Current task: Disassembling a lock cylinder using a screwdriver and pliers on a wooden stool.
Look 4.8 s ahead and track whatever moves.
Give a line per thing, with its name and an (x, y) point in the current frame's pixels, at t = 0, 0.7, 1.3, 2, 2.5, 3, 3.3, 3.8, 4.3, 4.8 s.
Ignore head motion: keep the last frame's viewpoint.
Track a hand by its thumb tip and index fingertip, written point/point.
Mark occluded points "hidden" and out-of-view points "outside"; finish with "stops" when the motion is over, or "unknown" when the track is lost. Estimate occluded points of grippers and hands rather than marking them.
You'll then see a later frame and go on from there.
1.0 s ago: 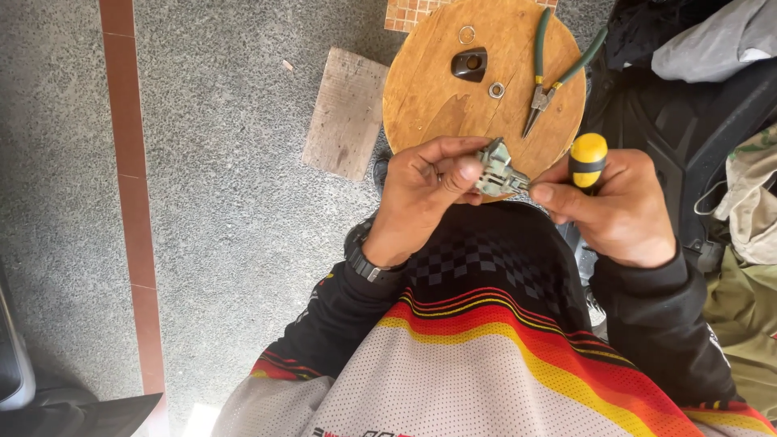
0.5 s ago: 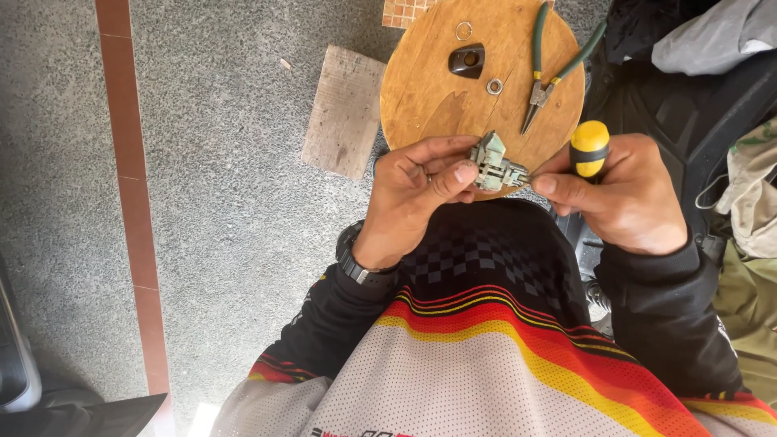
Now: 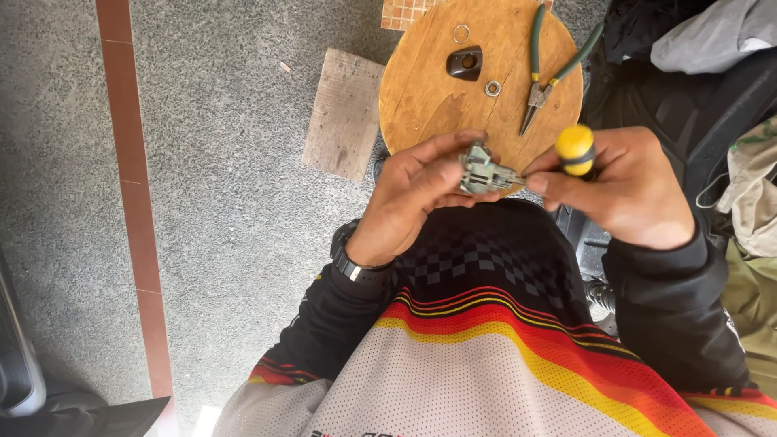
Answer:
metal lock cylinder with rod: (486, 174) (453, 164) (427, 116) (427, 118) (441, 117) (441, 121) (442, 122) (440, 122) (444, 126) (444, 130)
yellow and black screwdriver: (577, 153) (613, 258) (521, 221) (484, 197) (493, 192) (485, 184) (484, 181) (487, 190) (484, 183) (484, 182)
left hand: (457, 167)/(480, 132) (448, 157)/(455, 131) (424, 95)/(417, 70) (402, 57)/(411, 99) (427, 52)/(423, 90) (438, 57)/(422, 93) (438, 58)/(422, 94) (438, 63)/(423, 97) (443, 70)/(429, 102) (445, 75)/(428, 108)
right hand: (526, 183)/(530, 180) (600, 339)/(589, 241) (517, 227)/(510, 205) (484, 204)/(472, 171) (489, 203)/(480, 167) (484, 194)/(479, 163) (480, 192)/(476, 163) (481, 198)/(473, 159) (477, 194)/(474, 163) (478, 190)/(472, 164)

